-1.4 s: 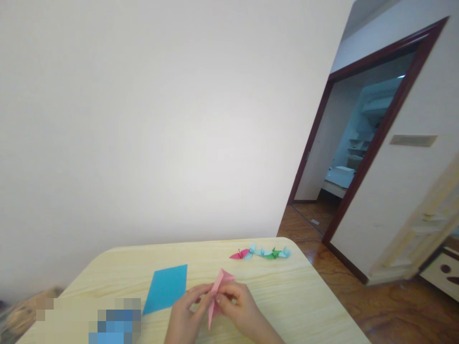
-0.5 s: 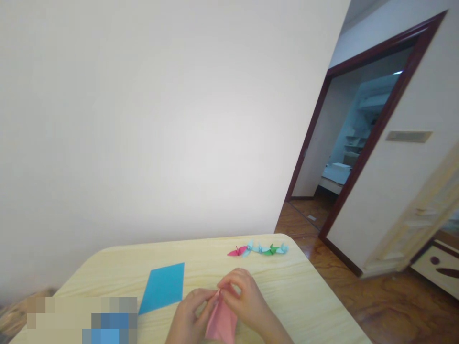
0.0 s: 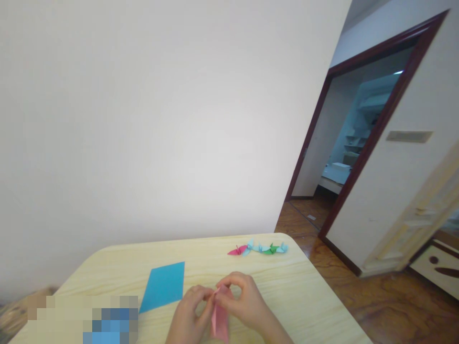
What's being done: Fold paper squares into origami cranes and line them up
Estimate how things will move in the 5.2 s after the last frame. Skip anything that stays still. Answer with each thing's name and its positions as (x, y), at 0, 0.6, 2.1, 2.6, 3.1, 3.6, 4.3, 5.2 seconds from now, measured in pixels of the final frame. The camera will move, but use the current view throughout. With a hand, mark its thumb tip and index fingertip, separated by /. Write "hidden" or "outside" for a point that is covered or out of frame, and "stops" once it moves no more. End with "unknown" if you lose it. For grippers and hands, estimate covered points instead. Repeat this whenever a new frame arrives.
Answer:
pink origami paper: (220, 313) (220, 315) (229, 311) (228, 304) (221, 300) (220, 303) (220, 307) (212, 295)
left hand: (216, 297)/(219, 300) (218, 298)/(218, 305) (220, 305)/(222, 299) (216, 299)/(216, 298) (216, 299)/(217, 295) (216, 299)/(217, 299) (216, 298)/(216, 304) (206, 288)/(206, 287)
right hand: (220, 293)/(218, 291) (220, 289)/(217, 292) (228, 277)/(225, 284) (229, 277)/(222, 280) (226, 289)/(223, 288) (227, 290)/(227, 289) (225, 293)/(224, 292) (222, 286)/(222, 288)

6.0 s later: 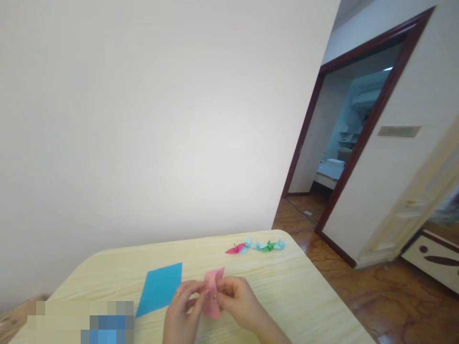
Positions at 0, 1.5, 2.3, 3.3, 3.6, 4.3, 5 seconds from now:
pink origami paper: (212, 292) (233, 319) (216, 288) (213, 292) (216, 295) (213, 307) (214, 306)
left hand: (209, 292)/(207, 288) (223, 316)/(232, 303) (214, 300)/(214, 290) (212, 298)/(215, 298) (210, 298)/(215, 297) (213, 294)/(213, 299) (208, 295)/(209, 301)
right hand: (210, 295)/(206, 298) (223, 283)/(227, 286) (215, 294)/(215, 283) (214, 297)/(219, 295) (218, 292)/(216, 285) (216, 296)/(217, 296) (224, 290)/(226, 295)

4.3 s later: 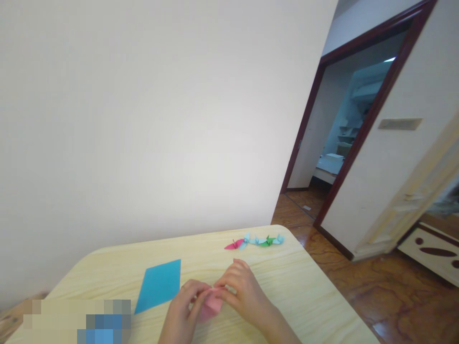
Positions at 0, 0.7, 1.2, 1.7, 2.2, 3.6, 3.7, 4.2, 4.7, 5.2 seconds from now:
pink origami paper: (212, 303) (213, 302) (205, 288) (210, 277) (210, 287) (215, 311) (215, 310) (215, 309) (219, 299) (218, 297)
left hand: (211, 290)/(212, 295) (206, 292)/(207, 297) (200, 280)/(199, 281) (206, 286)/(206, 281) (209, 288)/(210, 283) (215, 294)/(217, 295) (215, 294)/(218, 292) (215, 296)/(218, 300) (210, 294)/(215, 290) (213, 296)/(214, 294)
right hand: (214, 293)/(215, 292) (222, 286)/(224, 291) (213, 295)/(212, 291) (213, 283)/(208, 287) (207, 291)/(202, 297) (218, 287)/(214, 284) (218, 286)/(214, 285) (216, 283)/(214, 288) (222, 271)/(225, 275) (221, 278)/(220, 271)

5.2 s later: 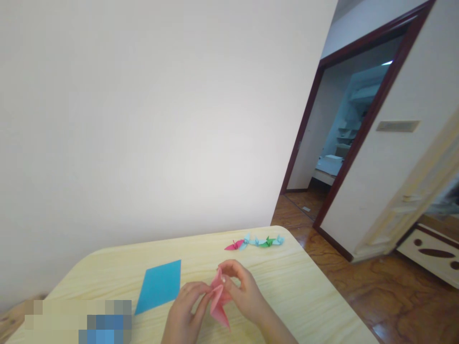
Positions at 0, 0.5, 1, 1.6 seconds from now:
pink origami paper: (219, 297) (215, 298) (213, 303) (213, 305)
left hand: (213, 296)/(214, 295) (211, 295)/(212, 285) (210, 295)/(212, 290) (210, 294)/(213, 290)
right hand: (221, 279)/(220, 271) (223, 285)/(217, 284) (222, 289)/(220, 291) (223, 289)/(222, 293)

